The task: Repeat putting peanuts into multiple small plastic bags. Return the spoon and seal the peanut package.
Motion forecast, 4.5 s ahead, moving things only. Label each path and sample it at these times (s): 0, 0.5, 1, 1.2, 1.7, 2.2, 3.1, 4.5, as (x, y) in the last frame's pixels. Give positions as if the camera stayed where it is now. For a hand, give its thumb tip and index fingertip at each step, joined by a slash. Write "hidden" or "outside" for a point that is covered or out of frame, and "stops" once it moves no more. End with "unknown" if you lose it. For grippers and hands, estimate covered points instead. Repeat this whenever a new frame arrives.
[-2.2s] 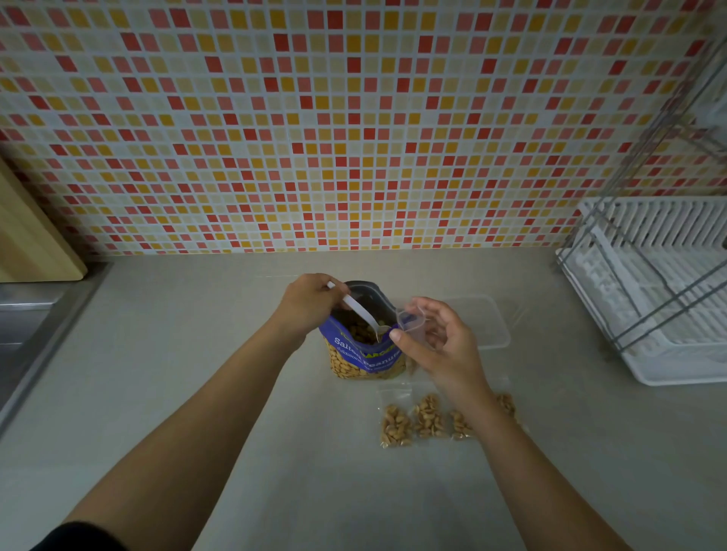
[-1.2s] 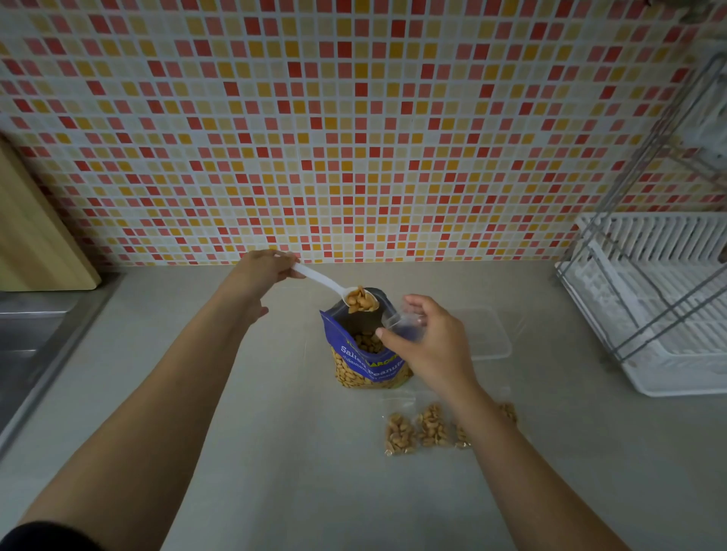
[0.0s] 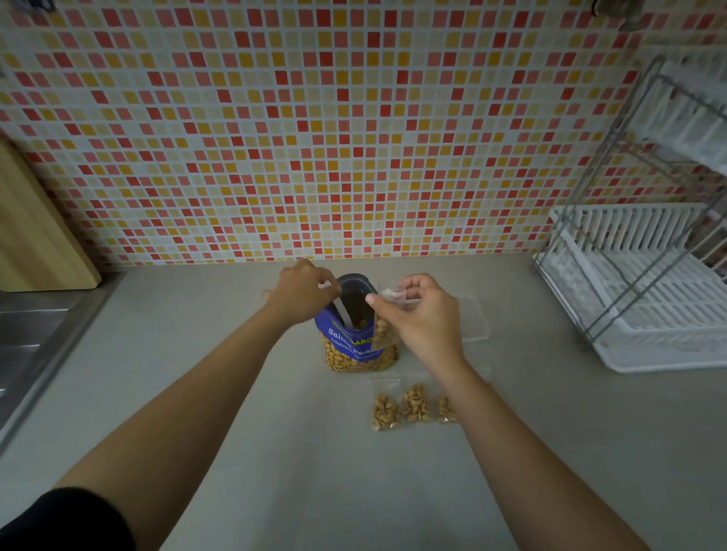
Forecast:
white plastic spoon: (342, 310) (323, 302) (323, 302) (323, 302) (323, 302) (333, 311) (260, 318) (278, 353)
blue salted peanut package: (356, 333) (356, 333) (356, 333) (356, 333) (356, 333) (358, 330) (348, 315) (344, 315)
small clear peanut bag: (384, 324) (366, 317) (363, 406) (358, 410) (357, 418) stops
left hand: (337, 287)/(336, 290) (356, 333)/(358, 314) (366, 413)/(359, 422) (356, 415)/(347, 417) (339, 392)/(323, 393) (329, 288)/(319, 296) (244, 345)/(236, 356) (280, 374)/(272, 362)
right hand: (367, 295)/(397, 287) (360, 280)/(383, 280) (372, 374)/(376, 373) (367, 384)/(370, 383) (370, 382)/(377, 374) (392, 314)/(388, 298) (385, 295)/(381, 293) (384, 298)/(380, 293)

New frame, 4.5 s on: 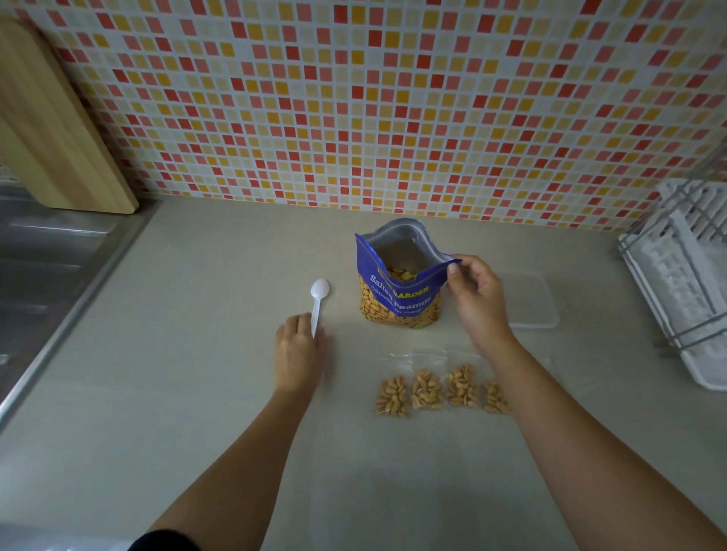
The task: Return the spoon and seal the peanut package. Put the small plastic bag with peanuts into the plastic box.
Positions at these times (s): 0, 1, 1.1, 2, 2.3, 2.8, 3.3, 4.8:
blue salted peanut package: (401, 281) (399, 274) (404, 273) (409, 277) (404, 275) (401, 273) (399, 195) (396, 202)
small clear peanut bag: (393, 392) (393, 392) (393, 392) (393, 392) (393, 392) (393, 392) (393, 392) (388, 357)
left hand: (317, 332)/(310, 318) (358, 249)/(355, 238) (387, 242)/(387, 218) (388, 237)/(385, 231) (347, 234)/(348, 232) (380, 283)/(358, 269) (377, 211)/(363, 203) (378, 338)/(374, 340)
right hand: (448, 266)/(445, 260) (448, 257)/(449, 257) (449, 256)/(450, 256) (448, 259)/(453, 263) (447, 257)/(452, 262) (413, 296)/(434, 273) (409, 219)/(427, 207) (399, 336)/(405, 332)

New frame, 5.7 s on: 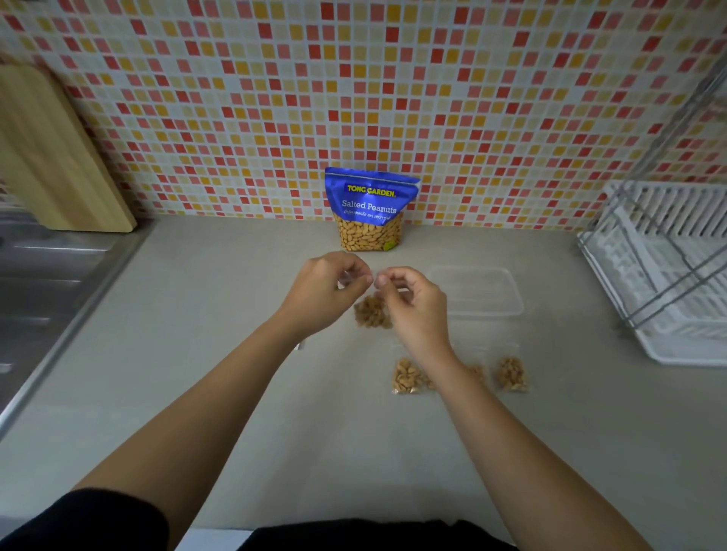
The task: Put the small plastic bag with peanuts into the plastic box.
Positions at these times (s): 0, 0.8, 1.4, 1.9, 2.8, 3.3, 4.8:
small clear peanut bag: (373, 307) (389, 288) (385, 295) (353, 339) (331, 358) stops
small clear peanut bag: (407, 373) (407, 373) (407, 373) (407, 373) (407, 373) (398, 341) (363, 328)
left hand: (368, 277)/(369, 280) (383, 255)/(377, 262) (363, 265)/(354, 270) (343, 337)/(331, 326) (394, 342)/(394, 327) (390, 319)/(388, 316) (359, 335)/(344, 321)
right hand: (380, 277)/(375, 279) (397, 258)/(394, 261) (393, 260)/(390, 264) (363, 309)/(362, 313) (421, 345)/(423, 333) (406, 323)/(409, 317) (377, 302)/(376, 303)

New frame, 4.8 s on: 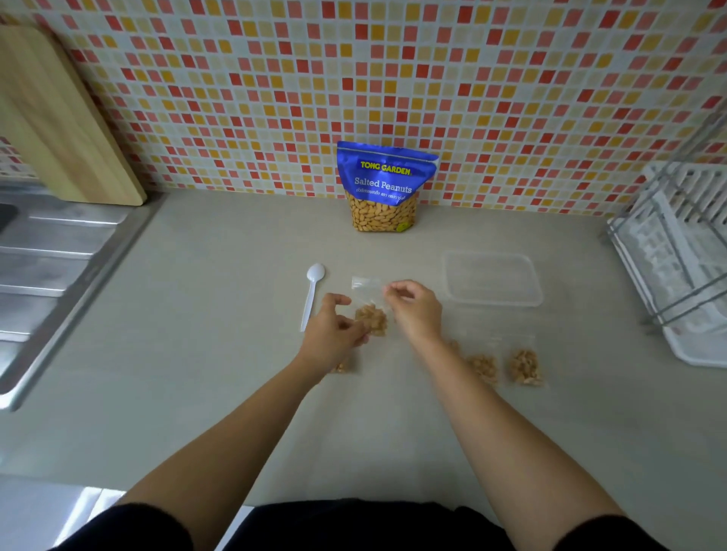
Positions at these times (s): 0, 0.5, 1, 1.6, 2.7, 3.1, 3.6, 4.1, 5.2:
small clear peanut bag: (370, 314) (372, 365) (367, 359) stops
small clear peanut bag: (453, 347) (454, 351) (455, 355) (405, 294) (401, 326) (398, 352) stops
small clear peanut bag: (483, 365) (483, 365) (483, 365) (483, 365) (483, 365) (483, 365) (486, 364) (463, 324) (412, 269)
left hand: (366, 321)/(352, 306) (376, 329)/(366, 329) (432, 330)/(432, 330) (400, 276)/(404, 275) (396, 337)/(381, 314) (393, 342)/(379, 324) (460, 334)/(458, 323) (447, 312)/(445, 308) (402, 231)/(396, 237)
right hand: (386, 287)/(385, 288) (408, 317)/(411, 309) (463, 333)/(461, 328) (408, 278)/(407, 279) (408, 297)/(407, 300) (416, 329)/(420, 326) (496, 344)/(500, 338) (467, 309)/(466, 305) (428, 229)/(422, 233)

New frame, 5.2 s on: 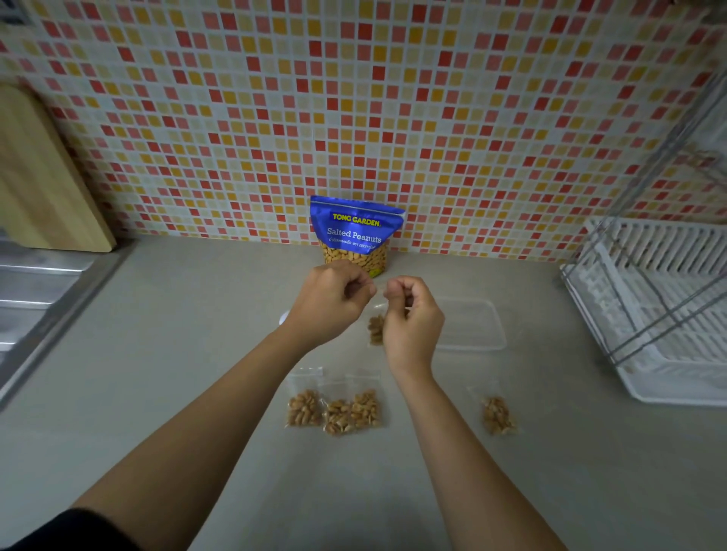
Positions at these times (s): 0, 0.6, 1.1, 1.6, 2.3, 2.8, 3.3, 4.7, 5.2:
small clear peanut bag: (378, 325) (391, 368) (391, 403) stops
small clear peanut bag: (496, 411) (496, 411) (496, 411) (483, 400) (400, 333) (385, 308) (399, 296) (409, 399) (411, 408)
left hand: (370, 285)/(364, 290) (386, 357)/(373, 345) (377, 399)/(374, 379) (395, 378)/(395, 367) (384, 306)/(388, 308) (375, 272)/(380, 270) (398, 266)/(397, 256) (407, 395)/(389, 379) (401, 342)/(390, 331)
right hand: (394, 282)/(389, 286) (403, 327)/(398, 334) (426, 372)/(425, 366) (472, 398)/(482, 382) (410, 300)/(406, 303) (401, 273)/(399, 273) (406, 263)/(403, 261) (420, 377)/(417, 371) (479, 344)/(483, 341)

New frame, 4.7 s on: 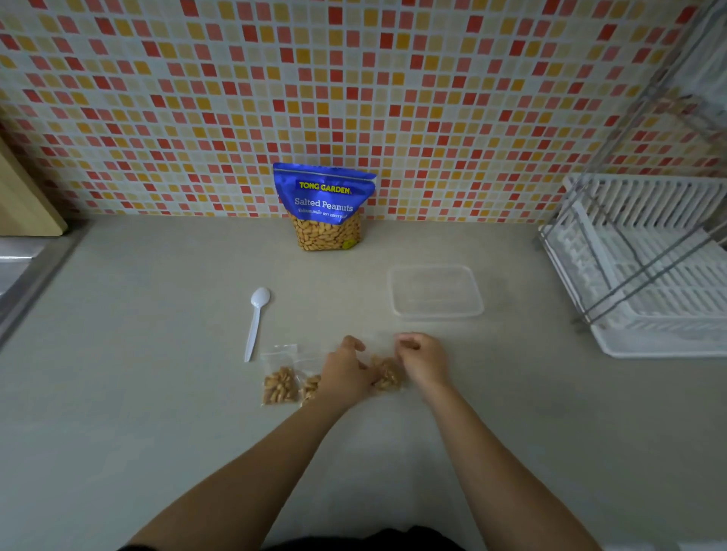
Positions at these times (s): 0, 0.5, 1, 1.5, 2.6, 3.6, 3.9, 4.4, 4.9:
small clear peanut bag: (386, 369) (389, 378) (389, 378) (389, 378) (389, 378) (390, 329) (348, 297) (346, 305) (352, 305)
clear plastic box: (435, 293) (435, 293) (396, 282) (330, 291) (330, 298) stops
clear plastic lid: (435, 290) (435, 290) (396, 277) (328, 286) (414, 284) (410, 289) stops
left hand: (384, 366)/(365, 351) (376, 313)/(365, 303) (348, 307)/(342, 288) (294, 318)/(296, 298) (288, 305)/(285, 285) (282, 309)/(286, 288) (285, 310)/(285, 287) (297, 297)/(290, 280) (291, 388)/(280, 367)
right hand: (397, 347)/(395, 342) (455, 311)/(459, 307) (431, 311)/(430, 289) (373, 320)/(377, 297) (423, 308)/(455, 308) (391, 312)/(391, 313) (349, 286)/(353, 286) (357, 302)/(348, 292) (365, 388)/(360, 366)

